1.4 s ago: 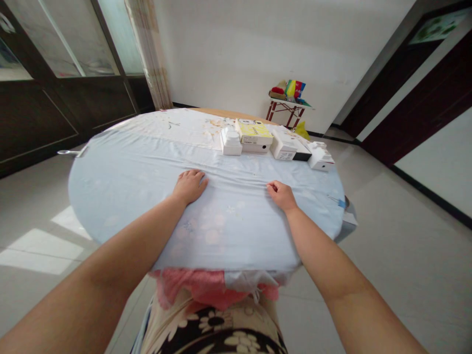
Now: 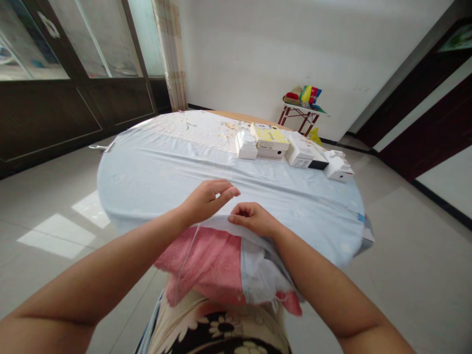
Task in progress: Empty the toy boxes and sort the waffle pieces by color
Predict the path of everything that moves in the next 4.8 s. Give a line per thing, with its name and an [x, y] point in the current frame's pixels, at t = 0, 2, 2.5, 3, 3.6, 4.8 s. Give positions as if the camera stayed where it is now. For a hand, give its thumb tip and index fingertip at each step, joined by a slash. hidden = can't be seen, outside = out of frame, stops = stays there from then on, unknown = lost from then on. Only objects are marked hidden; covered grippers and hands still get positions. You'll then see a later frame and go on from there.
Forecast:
light blue tablecloth: [221, 188] [217, 195] [218, 196] [220, 199] [220, 200] [216, 195]
right hand: [229, 220]/[233, 223] [217, 280]/[211, 273] [218, 295]/[210, 287] [261, 213]/[255, 213] [286, 227]/[284, 213] [290, 225]/[285, 224]

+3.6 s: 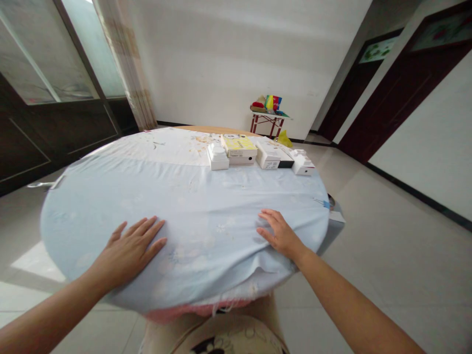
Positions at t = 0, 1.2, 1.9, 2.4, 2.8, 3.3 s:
light blue tablecloth: [192, 218] [188, 214] [191, 214] [191, 208] [193, 216] [194, 215]
left hand: [161, 242]/[164, 224] [230, 227]/[224, 210] [211, 208]/[218, 207] outside [222, 291]/[220, 296] [222, 284]/[230, 273]
right hand: [260, 230]/[258, 217] [263, 227]/[260, 227] [229, 298]/[231, 286] [233, 235]/[239, 241] [230, 268]/[237, 268] [228, 269]/[231, 265]

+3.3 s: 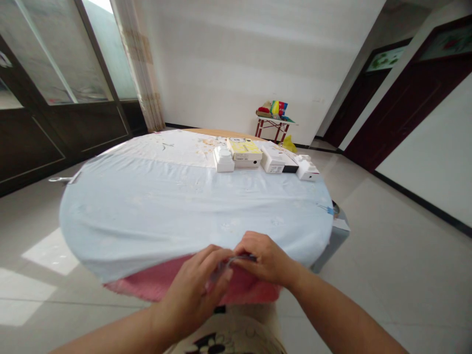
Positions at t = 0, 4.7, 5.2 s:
right hand: [232, 265]/[235, 262] [256, 255]/[255, 228] [259, 262]/[258, 231]

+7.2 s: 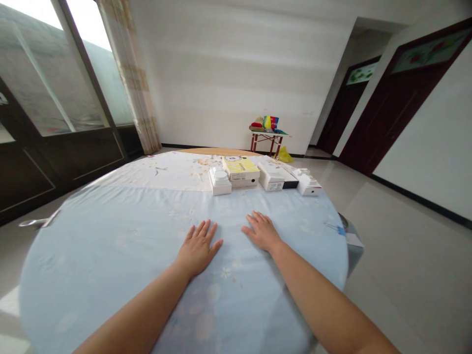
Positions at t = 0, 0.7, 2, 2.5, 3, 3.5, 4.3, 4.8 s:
small white box: [221, 188] [221, 188] [221, 188] [221, 188] [221, 188] [218, 184] [206, 227] [209, 236]
white molded plastic lid: [219, 175] [219, 175] [219, 175] [219, 175] [219, 175] [216, 175] [207, 210] [207, 218]
left hand: [221, 242]/[216, 226] [218, 241]/[220, 235] [231, 255]/[216, 268] unknown
right hand: [245, 227]/[248, 216] [249, 222]/[246, 224] [239, 238]/[248, 242] [238, 239]/[246, 242] [235, 226]/[238, 225] [212, 190]/[233, 181] [231, 230]/[227, 202] [227, 230]/[225, 201]

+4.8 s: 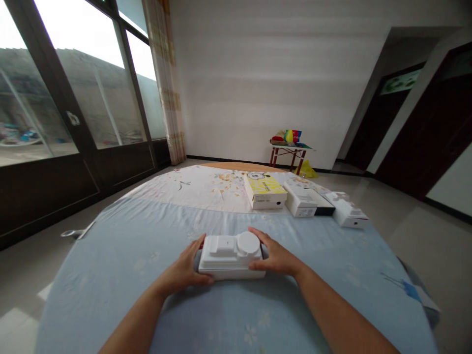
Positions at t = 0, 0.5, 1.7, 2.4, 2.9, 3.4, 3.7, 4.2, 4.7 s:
small white box: [232, 272] [220, 254] [158, 230] [218, 241] [210, 240] [132, 217] [127, 217] [133, 221] [133, 221]
white molded plastic lid: [231, 250] [262, 212] [257, 225] [249, 218] [222, 225] [138, 208] [134, 209] stops
blue waffle pieces: hidden [219, 249] [198, 258] stops
left hand: [210, 281]/[208, 236] [198, 272]/[194, 233] [126, 259]/[153, 231] [203, 256]/[192, 216] [193, 251]/[184, 215] [138, 224]/[98, 221] [144, 224]/[95, 223] [168, 226]/[160, 215] [171, 228]/[172, 219]
right hand: [254, 269]/[251, 229] [273, 228]/[271, 214] [268, 235]/[268, 222] [265, 239]/[271, 208] [274, 226]/[275, 201] [268, 230]/[266, 225] [271, 228]/[271, 222] unknown

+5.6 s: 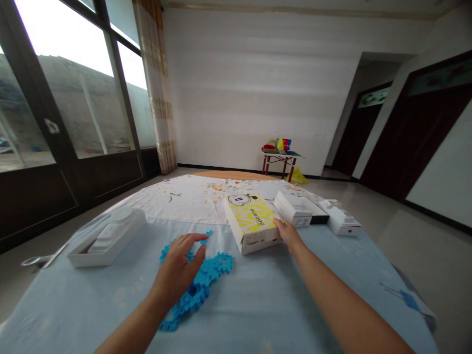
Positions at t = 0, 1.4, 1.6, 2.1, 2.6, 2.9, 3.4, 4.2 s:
yellow and white box lid: hidden [287, 212] [286, 214] [284, 217] stops
white cardboard box: hidden [253, 254] [247, 247] [232, 250] [187, 214] [180, 219] [155, 212] [190, 207]
gray waffle pieces: hidden [247, 247] [241, 244] [228, 248] [198, 238] [223, 275] stops
left hand: [204, 248]/[208, 240] [218, 232]/[213, 234] [207, 230]/[204, 229] [189, 233]/[185, 229] [162, 234]/[138, 193] [164, 259]/[135, 210] [143, 251]/[82, 218] [150, 227]/[140, 227]

